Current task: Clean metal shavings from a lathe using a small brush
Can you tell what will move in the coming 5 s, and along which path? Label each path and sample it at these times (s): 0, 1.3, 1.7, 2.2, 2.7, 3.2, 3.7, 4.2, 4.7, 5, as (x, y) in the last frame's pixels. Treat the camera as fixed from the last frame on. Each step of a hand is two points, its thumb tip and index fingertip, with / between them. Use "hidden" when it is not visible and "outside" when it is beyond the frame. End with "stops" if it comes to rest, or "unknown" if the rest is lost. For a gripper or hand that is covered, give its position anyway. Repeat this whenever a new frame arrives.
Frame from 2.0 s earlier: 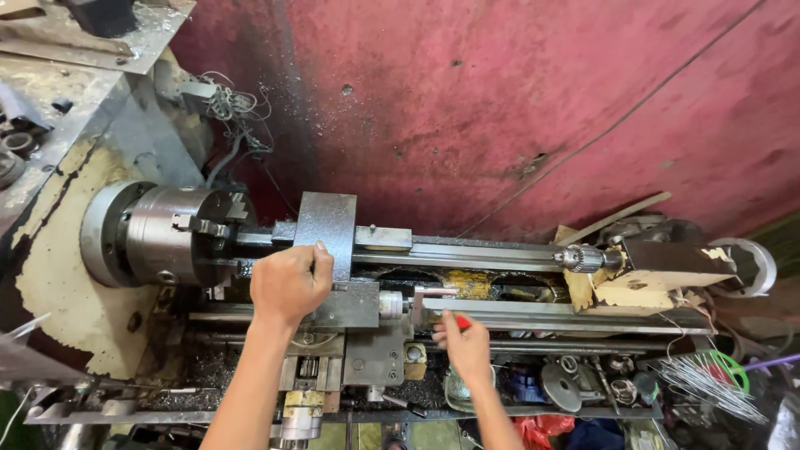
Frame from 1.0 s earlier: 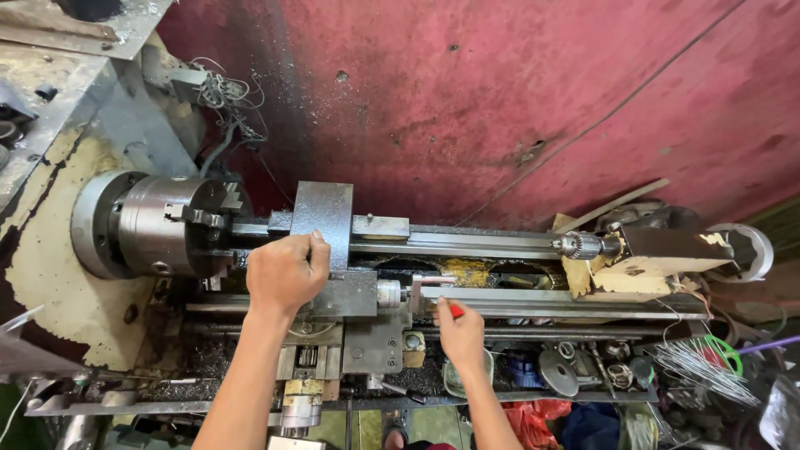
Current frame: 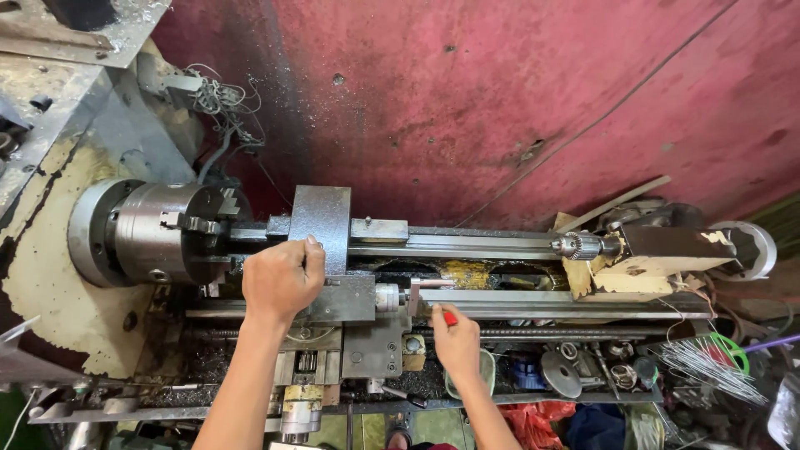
small brush with red-tipped handle: (444, 312) (485, 313) (556, 304) (483, 311) (511, 301) (495, 309) (524, 301) (467, 309) (561, 298) (455, 307)
right hand: (435, 309)/(434, 307) (490, 309)/(485, 315) (547, 297)/(556, 310) (484, 306)/(482, 313) (503, 301)/(511, 308) (499, 304)/(494, 306) (512, 305)/(524, 319) (468, 303)/(464, 303) (553, 293)/(558, 312) (449, 298)/(454, 302)

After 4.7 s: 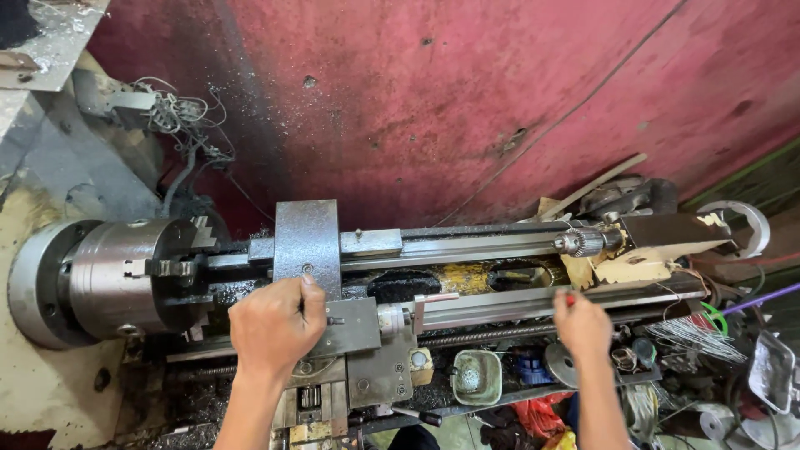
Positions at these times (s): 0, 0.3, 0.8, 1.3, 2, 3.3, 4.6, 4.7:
small brush with red-tipped handle: (566, 296) (462, 319) (569, 296) (446, 322) (556, 302) (462, 327) (442, 359) (444, 362)
right hand: (559, 292)/(565, 310) (455, 312)/(459, 313) (558, 298)/(564, 312) (440, 319)/(443, 324) (544, 301)/(552, 308) (454, 322)/(455, 320) (435, 358)/(430, 338) (437, 372)/(431, 352)

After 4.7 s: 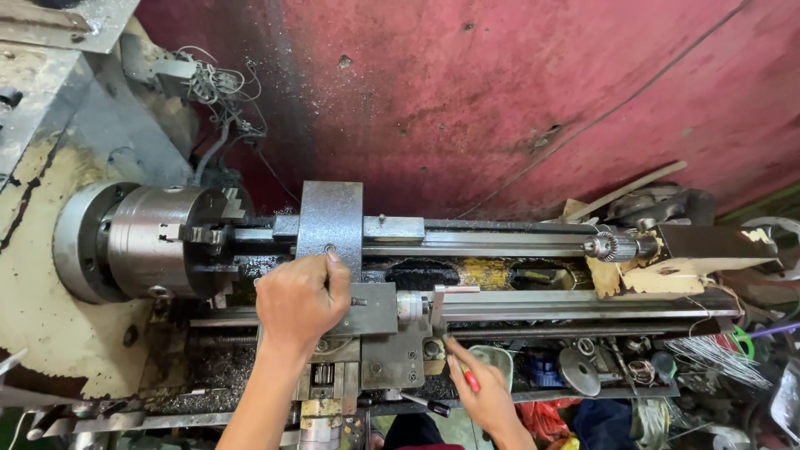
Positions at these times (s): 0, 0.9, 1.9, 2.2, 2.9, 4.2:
small brush with red-tipped handle: (456, 356) (556, 329) (566, 338) (568, 332) (549, 338) (601, 336)
right hand: (449, 365)/(444, 345) (550, 328)/(551, 323) (564, 341)/(563, 327) (562, 334)/(565, 323) (546, 343)/(543, 328) (598, 341)/(598, 327)

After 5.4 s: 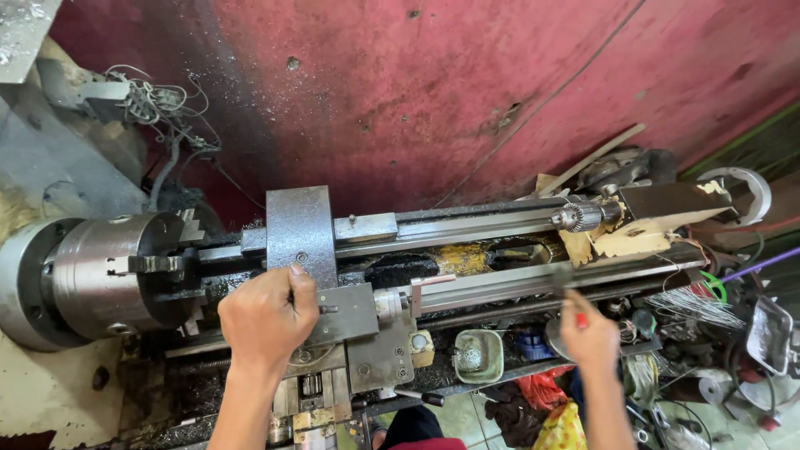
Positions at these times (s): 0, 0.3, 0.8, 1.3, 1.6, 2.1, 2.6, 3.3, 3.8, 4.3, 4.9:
small brush with red-tipped handle: (571, 296) (439, 333) (605, 294) (450, 343) (500, 327) (573, 306) (497, 330) (542, 322) (571, 311) (594, 297) (624, 287)
right hand: (566, 301)/(568, 290) (437, 339)/(433, 321) (603, 302)/(601, 290) (449, 339)/(445, 325) (501, 332)/(497, 316) (567, 309)/(568, 309) (495, 335)/(489, 322) (543, 328)/(545, 313) (572, 312)/(575, 302) (591, 302)/(594, 297) (621, 293)/(626, 286)

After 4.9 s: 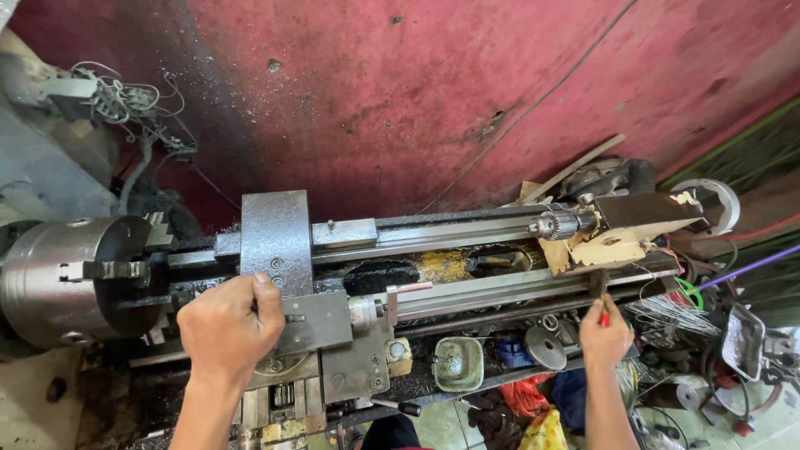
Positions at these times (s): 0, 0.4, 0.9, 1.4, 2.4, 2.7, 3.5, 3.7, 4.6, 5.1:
small brush with red-tipped handle: (601, 297) (449, 340) (551, 322) (476, 340) (482, 336) (425, 349) (532, 318) (434, 345) (557, 307) (442, 345)
right hand: (598, 303)/(603, 296) (444, 350)/(444, 331) (543, 333)/(545, 339) (470, 345)/(468, 337) (477, 342)/(486, 324) (424, 358)/(420, 337) (525, 321)/(532, 306) (432, 352)/(434, 330) (549, 309)/(558, 300) (442, 359)/(442, 338)

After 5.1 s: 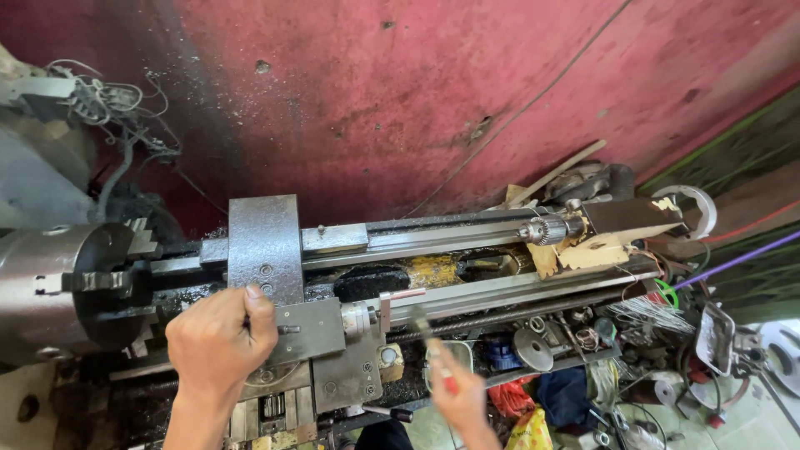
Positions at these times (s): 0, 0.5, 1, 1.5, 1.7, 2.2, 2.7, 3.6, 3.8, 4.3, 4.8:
small brush with red-tipped handle: (435, 352) (571, 309) (417, 356) (599, 298) (531, 319) (451, 347) (475, 337) (521, 320) (419, 355) (529, 320) (455, 332)
left hand: (249, 292)/(245, 334) (248, 292)/(245, 335) (249, 293)/(245, 335) (250, 291)/(247, 334) (249, 291)/(243, 333) (252, 291)/(250, 334) (253, 289)/(252, 329) (259, 290)/(256, 326) (257, 290)/(254, 325) (258, 293)/(261, 329) (252, 293)/(253, 330)
right hand: (435, 366)/(435, 345) (565, 316)/(569, 312) (419, 366)/(417, 346) (594, 300)/(598, 298) (524, 326)/(522, 339) (451, 359)/(451, 341) (471, 342)/(475, 326) (513, 319)/(517, 320) (419, 356)/(419, 350) (526, 323)/(525, 315) (451, 337)/(455, 323)

